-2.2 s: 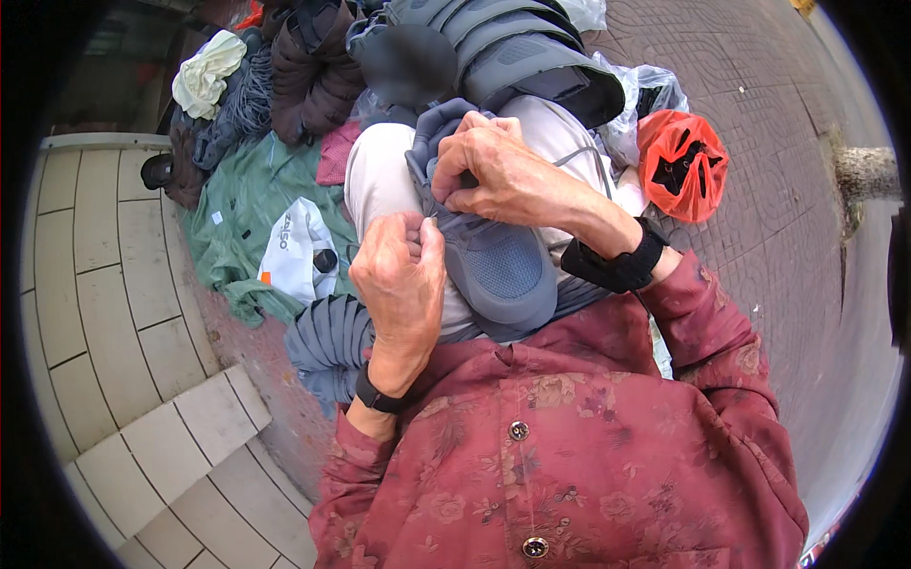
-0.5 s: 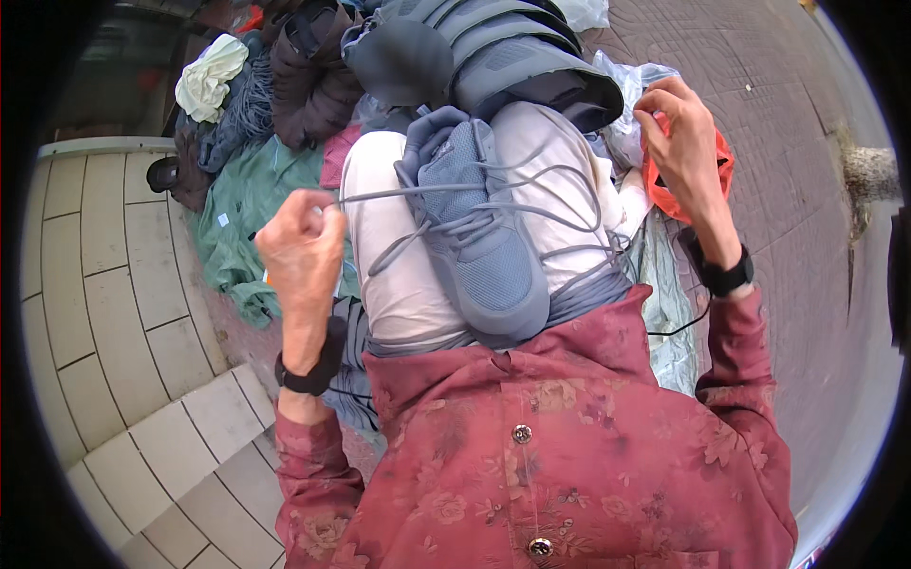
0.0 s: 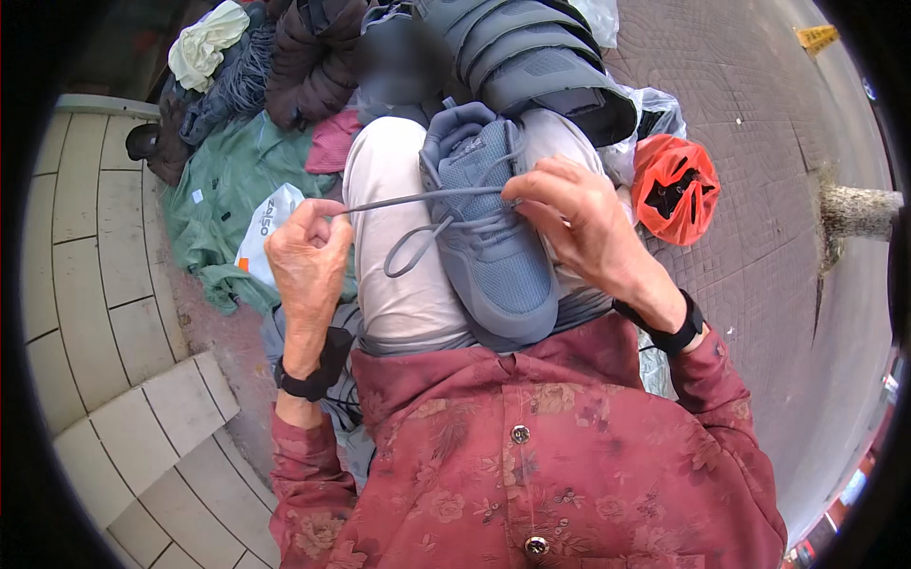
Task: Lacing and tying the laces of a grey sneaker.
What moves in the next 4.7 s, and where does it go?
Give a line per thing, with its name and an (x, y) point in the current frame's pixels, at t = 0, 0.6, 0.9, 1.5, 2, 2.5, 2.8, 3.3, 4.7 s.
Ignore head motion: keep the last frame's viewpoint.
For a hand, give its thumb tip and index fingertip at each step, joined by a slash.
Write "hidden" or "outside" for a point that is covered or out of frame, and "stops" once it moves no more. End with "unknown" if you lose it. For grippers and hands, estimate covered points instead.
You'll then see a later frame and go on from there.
left hand: (339, 222)/(339, 216) (194, 264)/(193, 262) (193, 251)/(190, 244) (477, 233)/(470, 219) (464, 221)/(450, 213) (449, 187)/(461, 171) (464, 190)/(459, 180) (444, 197)/(426, 200) (179, 265)/(188, 234)
right hand: (528, 209)/(517, 202) (527, 191)/(514, 178) (519, 176)/(504, 159) (510, 175)/(507, 162) (681, 62)/(681, 59) (537, 175)/(528, 158) (518, 188)/(513, 170) (529, 164)/(527, 158) (625, 144)/(616, 128)

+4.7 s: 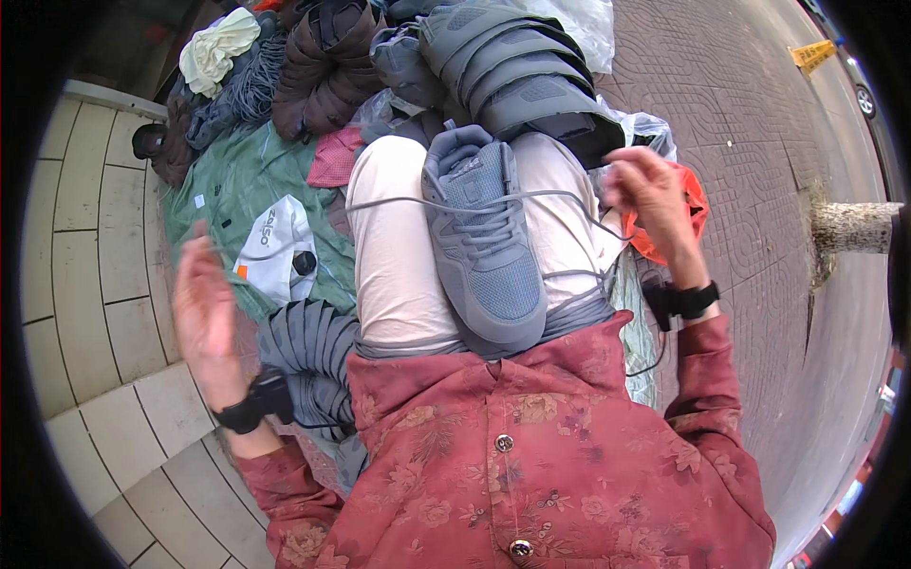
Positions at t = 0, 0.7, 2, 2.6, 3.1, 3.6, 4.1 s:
left hand: (184, 260)/(195, 231) (414, 183)/(415, 191) (451, 226)/(439, 227) (465, 204)/(462, 195) (493, 191)/(496, 181) (491, 202)/(487, 198) (308, 183)/(303, 180)
right hand: (615, 166)/(608, 151) (518, 187)/(531, 174) (467, 226)/(461, 211) (506, 178)/(506, 176) (522, 190)/(523, 183) (518, 195)/(520, 193) (568, 145)/(571, 139)

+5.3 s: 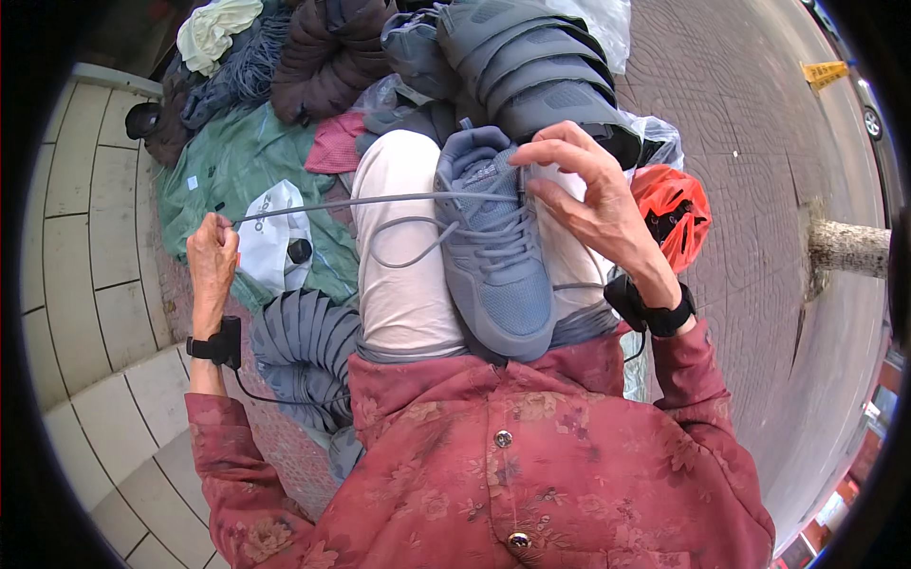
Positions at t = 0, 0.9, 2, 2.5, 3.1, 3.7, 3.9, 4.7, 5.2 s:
left hand: (226, 228)/(225, 226) (490, 224)/(480, 211) (513, 184)/(521, 177) (356, 111)/(384, 113) (215, 139)/(226, 127) (185, 179)/(191, 171) (180, 190)/(186, 181) (227, 234)/(237, 225) (248, 248)/(259, 241)
right hand: (532, 186)/(520, 164) (516, 176)/(517, 170) (754, 4)/outside (507, 204)/(505, 186) (721, 79)/(693, 50) (754, 84)/(744, 74) (705, 89)/(698, 81) (517, 199)/(513, 190) (519, 200)/(515, 195)

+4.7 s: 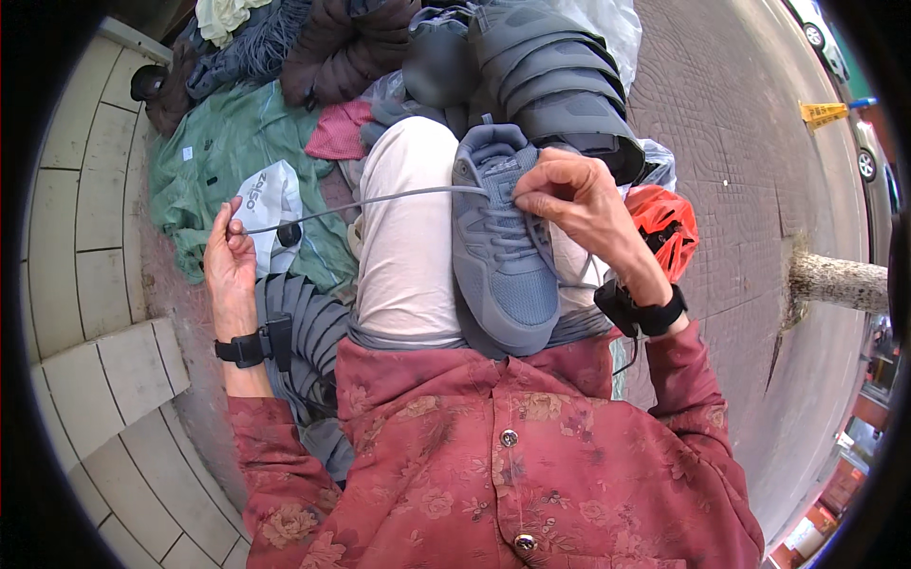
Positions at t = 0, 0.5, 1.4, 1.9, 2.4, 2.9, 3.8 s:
grey sneaker: (504, 239) (503, 243) (497, 247) (489, 243) (476, 234) (494, 231) (494, 231)
grey shoelace: (505, 222) (503, 228) (472, 215) (440, 202) (379, 198) (409, 203) (490, 218)
left hand: (222, 205)/(232, 198) (242, 223)/(253, 218) (278, 237)/(286, 237) (267, 241)/(275, 241) (276, 229)/(283, 230) (409, 214)/(417, 215) (419, 198)/(432, 209)
right hand: (528, 197)/(524, 189) (529, 199)/(526, 194) (499, 207)/(496, 205) (475, 205)/(477, 202) (458, 199)/(454, 184) (444, 241)/(450, 222) (462, 280)/(472, 269)

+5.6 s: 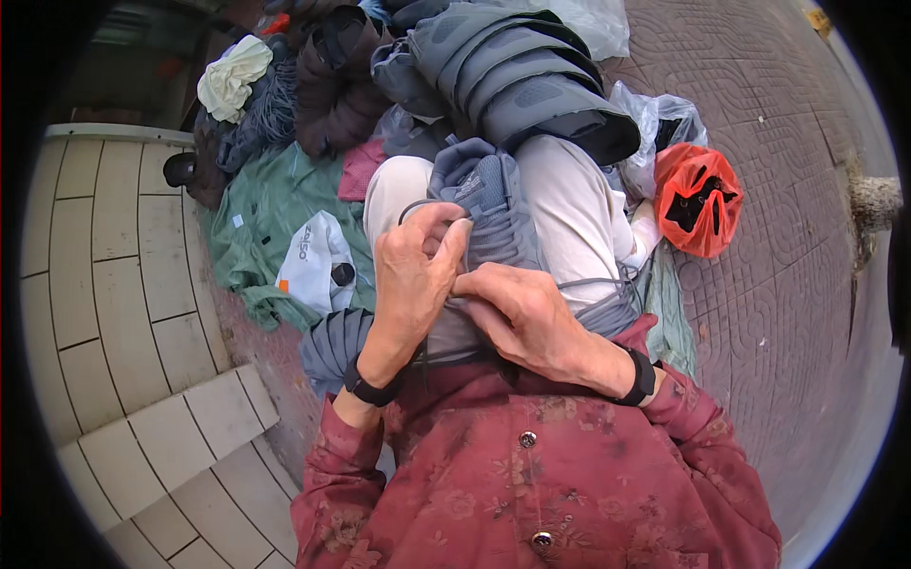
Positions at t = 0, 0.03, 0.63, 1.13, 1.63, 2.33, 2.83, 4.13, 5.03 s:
grey shoelace: (481, 235) (480, 235) (494, 233) (503, 235) (506, 233) (494, 229) stops
left hand: (462, 225)/(461, 224) (461, 226)/(459, 225) (467, 220)/(459, 221) (485, 213)/(475, 212) (487, 211)/(481, 208) (465, 228)/(463, 205) (430, 206)/(441, 176) (450, 200)/(447, 194) (468, 243)/(469, 203)
right hand: (472, 308)/(465, 293) (474, 308)/(464, 292) (522, 212)/(517, 199) (513, 193)/(508, 189) (517, 201)/(517, 197) (520, 204)/(506, 197) (655, 44)/(630, 51) (510, 154)/(514, 132) (516, 239)/(519, 219)

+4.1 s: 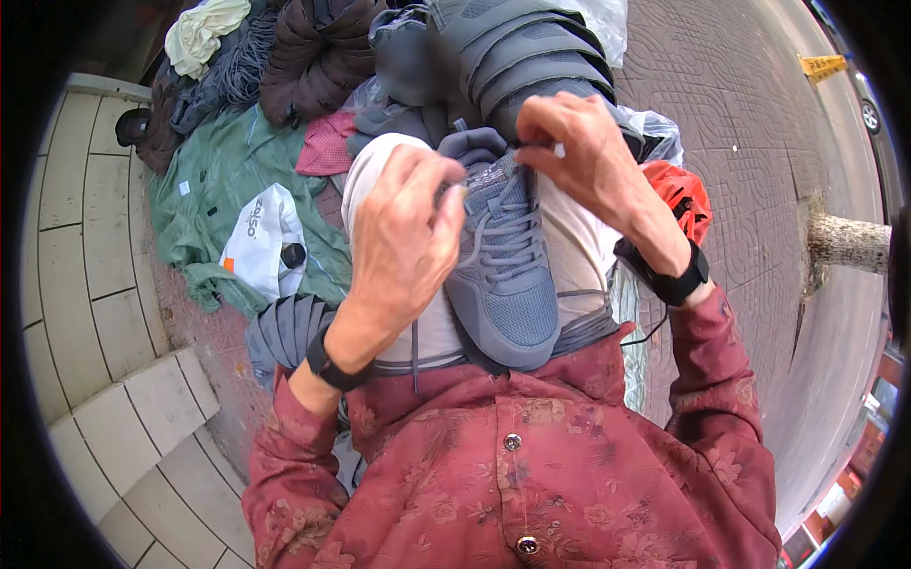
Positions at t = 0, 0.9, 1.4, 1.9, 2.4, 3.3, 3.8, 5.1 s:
left hand: (460, 196)/(457, 189) (474, 245)/(483, 202) (483, 253)/(481, 240) (470, 204)/(482, 186) (461, 226)/(454, 199) (409, 229)/(405, 225) (345, 255)/(343, 247) (236, 239)/(258, 228)
right hand: (524, 154)/(536, 134) (533, 249)/(536, 227) (543, 212)/(526, 196) (521, 206)/(514, 192) (520, 227)/(523, 210) (525, 209)/(531, 202) (520, 193)/(512, 173) (630, 182)/(624, 169)

